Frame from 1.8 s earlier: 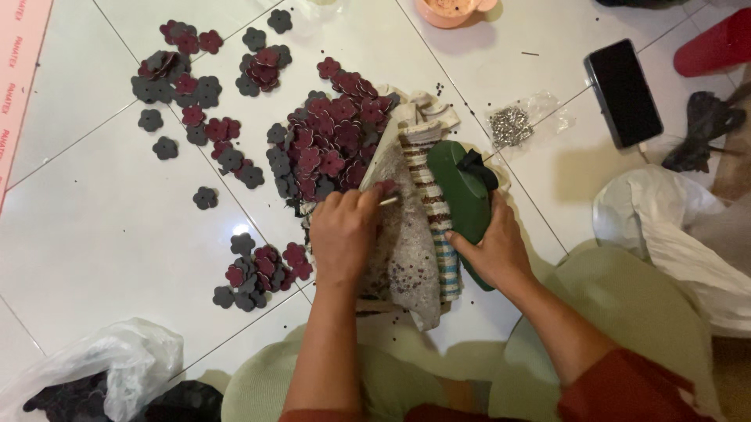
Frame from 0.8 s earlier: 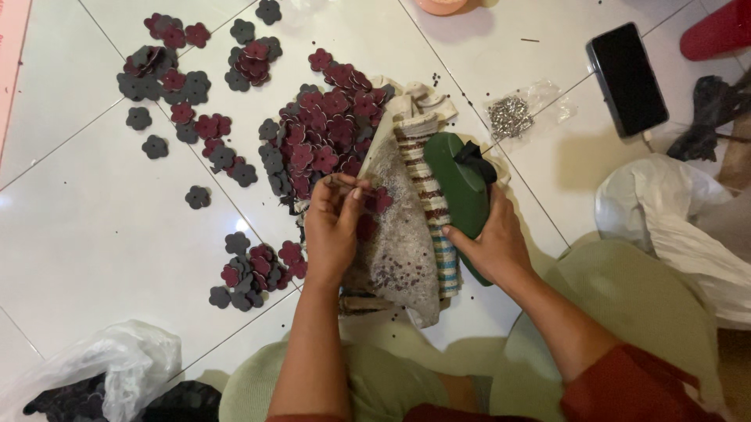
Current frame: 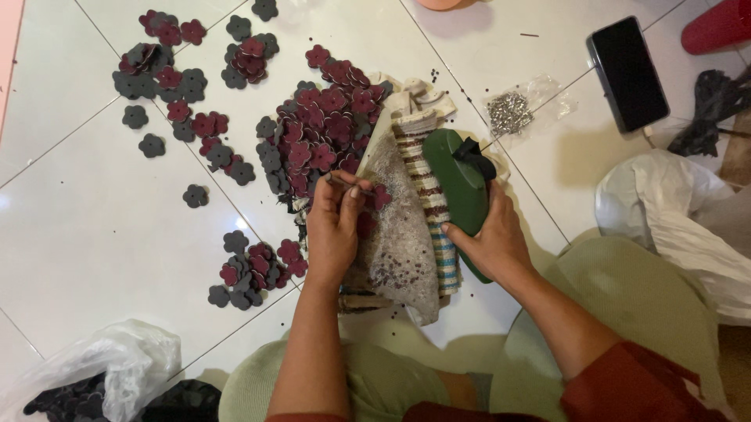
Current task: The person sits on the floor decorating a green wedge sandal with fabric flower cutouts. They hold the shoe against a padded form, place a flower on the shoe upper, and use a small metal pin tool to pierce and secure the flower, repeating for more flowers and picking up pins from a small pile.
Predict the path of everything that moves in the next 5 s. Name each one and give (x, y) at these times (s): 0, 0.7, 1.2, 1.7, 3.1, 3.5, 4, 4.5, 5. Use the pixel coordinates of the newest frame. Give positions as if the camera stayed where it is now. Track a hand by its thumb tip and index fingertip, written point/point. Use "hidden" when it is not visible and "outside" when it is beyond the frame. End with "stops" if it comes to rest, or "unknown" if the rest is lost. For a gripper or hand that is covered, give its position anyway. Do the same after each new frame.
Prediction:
green shoe last with black loop: (459, 188) (462, 186) (659, 238) (445, 194) (639, 171) (464, 190) (448, 209) (441, 208) (439, 208)
metal nail punch: (353, 185) (378, 196) hidden hidden hidden hidden (332, 178) (343, 202) (348, 204)
left hand: (355, 190)/(356, 184) (377, 203)/(383, 191) (395, 194)/(395, 180) (400, 190)/(402, 172) (404, 189)/(403, 173) (395, 182)/(394, 165) (333, 182)/(339, 172) (346, 206)/(352, 199) (352, 210)/(357, 203)
right hand: (447, 229)/(497, 178) (447, 234)/(496, 175) (534, 305)/(575, 200) (449, 255)/(471, 172) (477, 265)/(491, 213) (465, 253)/(499, 170) (456, 262)/(479, 196) (449, 261)/(476, 199) (447, 260)/(475, 197)

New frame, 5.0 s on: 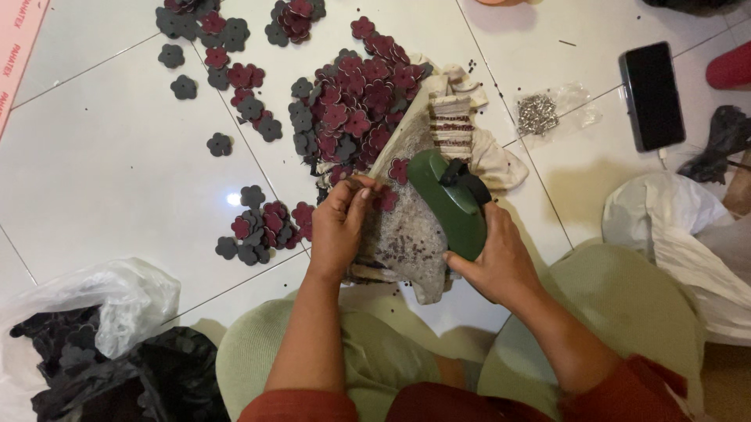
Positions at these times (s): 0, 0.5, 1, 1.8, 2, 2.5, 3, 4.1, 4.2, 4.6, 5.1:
green shoe last with black loop: (449, 205) (449, 205) (466, 197) (622, 150) (484, 191) (632, 226) (469, 204) (464, 213) (447, 216) (445, 218) (504, 224)
metal nail punch: (363, 186) (371, 190) hidden hidden hidden hidden hidden hidden hidden (326, 161) (378, 193)
left hand: (365, 192)/(371, 187) (376, 200)/(380, 190) (387, 199)/(393, 185) (407, 191)/(414, 167) (411, 192)/(419, 171) (416, 187)/(419, 167) (409, 186)/(413, 166) (402, 181)/(397, 166) (397, 182)/(394, 167) (336, 169)/(346, 163) (387, 201)/(381, 189)
right hand: (450, 257)/(486, 199) (452, 260)/(487, 200) (466, 256)/(503, 184) (493, 274)/(533, 177) (475, 260)/(506, 181) (489, 259)/(544, 169) (471, 257)/(497, 185) (462, 268)/(498, 195) (455, 275)/(482, 202) (451, 273)/(477, 202) (488, 265)/(517, 210)

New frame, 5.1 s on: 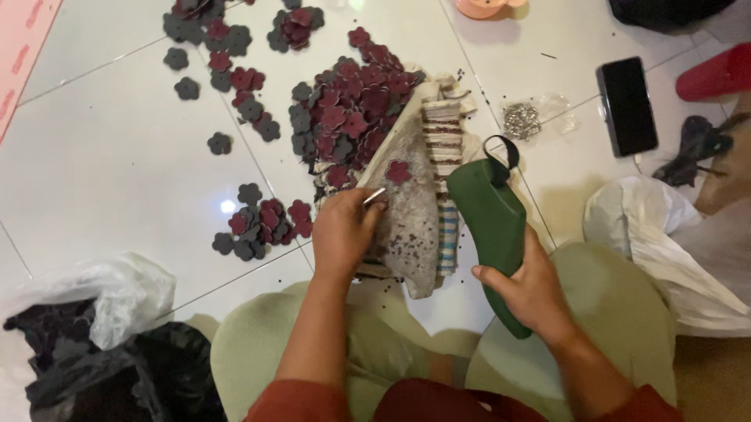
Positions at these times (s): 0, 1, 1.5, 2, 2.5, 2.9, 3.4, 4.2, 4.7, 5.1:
green shoe last with black loop: (493, 229) (465, 213) (465, 205) (460, 196) (453, 201) (452, 208) (458, 216) (475, 227) (487, 224) (623, 197)
metal nail punch: (372, 197) (296, 119) (281, 203) (280, 199) (304, 182) (348, 168) (352, 179) (383, 187) hidden hidden
maroon flower cutout: (298, 211) (292, 209) (289, 208) (295, 209) (338, 177) (389, 165) (398, 165) stops
left hand: (380, 205)/(374, 193) (313, 112)/(305, 111) (297, 214)/(283, 186) (296, 203)/(283, 195) (331, 179)/(320, 174) (371, 181)/(347, 171) (349, 180)/(348, 171) (385, 196)/(390, 184) (398, 203)/(418, 180) (410, 190)/(428, 168)
right hand: (477, 268)/(506, 215) (453, 252)/(485, 201) (446, 244)/(491, 191) (439, 221)/(488, 179) (439, 213)/(482, 189) (439, 225)/(481, 202) (447, 238)/(487, 213) (463, 249)/(502, 223) (468, 263)/(521, 218) (542, 272)/(583, 212)

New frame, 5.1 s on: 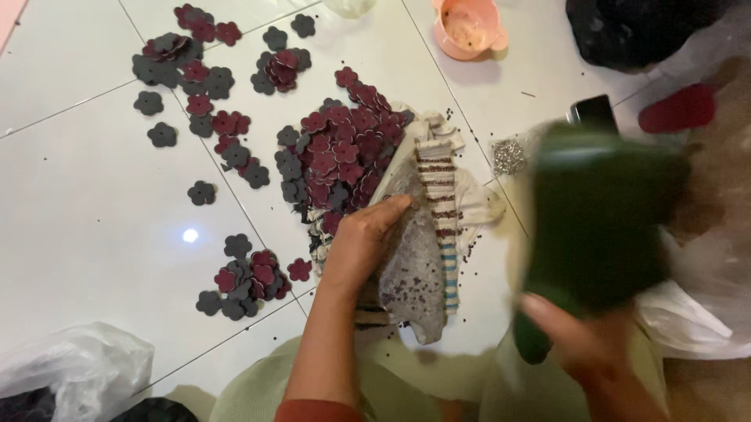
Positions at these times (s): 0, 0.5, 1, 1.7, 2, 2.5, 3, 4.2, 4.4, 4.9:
green shoe last with black loop: (593, 223) (448, 233) (660, 245) (641, 295) (467, 232) (447, 244) (469, 249) (485, 235) stops
metal nail punch: hidden hidden hidden hidden hidden hidden (291, 182) (185, 201) (191, 199) (231, 191)
maroon flower cutout: (390, 212) (390, 212) (390, 212) (390, 212) (390, 212) (390, 212) (390, 212) (371, 180) hidden hidden
maroon flower cutout: (299, 268) (299, 268) (299, 268) (299, 268) (299, 268) (299, 268) (299, 268) (299, 268) (299, 268) (359, 240)
left hand: (390, 221)/(407, 199) (404, 217)/(406, 210) (416, 212)/(417, 197) (417, 211)/(416, 199) (413, 215)/(413, 200) (409, 216)/(411, 195) (292, 177)/(290, 161) (164, 201)/(159, 176) (174, 200)/(169, 177) (214, 185)/(209, 169)
right hand: (526, 298)/(556, 237) (439, 277)/(473, 212) (550, 296)/(574, 231) (491, 289)/(528, 194) (461, 278)/(488, 225) (444, 288)/(476, 253) (453, 275)/(485, 240) (424, 183)/(433, 165) (339, 254)/(325, 235) (321, 294)/(313, 284)

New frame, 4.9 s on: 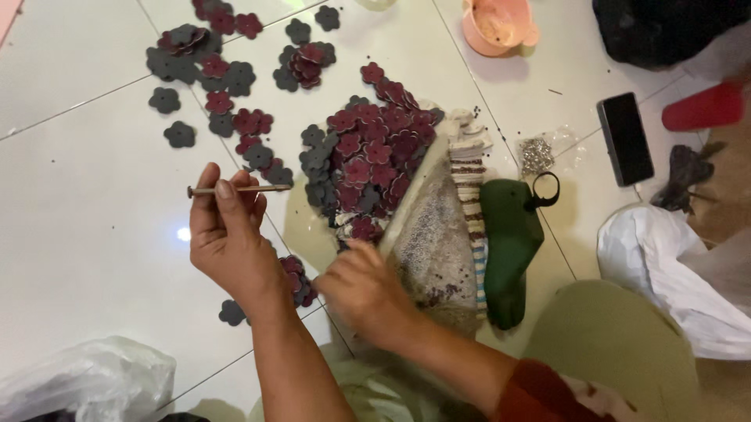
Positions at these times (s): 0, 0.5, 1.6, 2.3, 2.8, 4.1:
green shoe last with black loop: (510, 243) (510, 243) (510, 243) (538, 219) (468, 227) (483, 219)
metal nail punch: (239, 190) (378, 199) (399, 219) hidden hidden hidden
maroon flower cutout: (373, 244) (418, 218) stops
left hand: (222, 185)/(215, 167) (376, 196)/(376, 175) (401, 229)/(406, 217) (424, 219)/(438, 204) (423, 220)/(411, 225) (431, 217)/(433, 206)
right hand: (332, 296)/(323, 285) (426, 222)/(432, 200) (460, 262)/(488, 230) (510, 280)/(545, 236) (467, 285)/(501, 226) (489, 283)/(524, 226)

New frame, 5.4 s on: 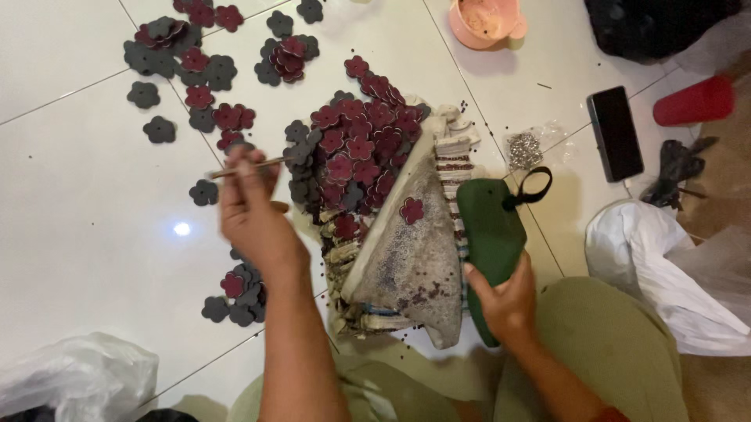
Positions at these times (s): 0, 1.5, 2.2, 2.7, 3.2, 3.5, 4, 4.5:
green shoe last with black loop: (492, 240) (496, 230) (496, 230) (496, 230) (496, 230) (496, 230) (483, 238) (680, 318)
metal nail punch: (249, 166) (101, 230) (268, 164) (384, 195) (381, 203) (397, 212) (415, 221) hidden
maroon flower cutout: hidden (269, 264) (410, 219) (410, 220) (407, 224) (411, 226) hidden hidden
left hand: (244, 167)/(242, 150) (87, 234)/(69, 214) (258, 163)/(257, 141) (394, 212)/(396, 189) (389, 218)/(392, 195) (401, 225)/(403, 208) (406, 229)/(414, 215) (418, 219)/(428, 208)
right hand: (464, 268)/(492, 244) (287, 292)/(287, 281) (419, 220)/(416, 208) (421, 222)/(421, 208) (410, 230)/(412, 214) (417, 233)/(421, 212) (461, 276)/(497, 254) (531, 307)/(590, 245)

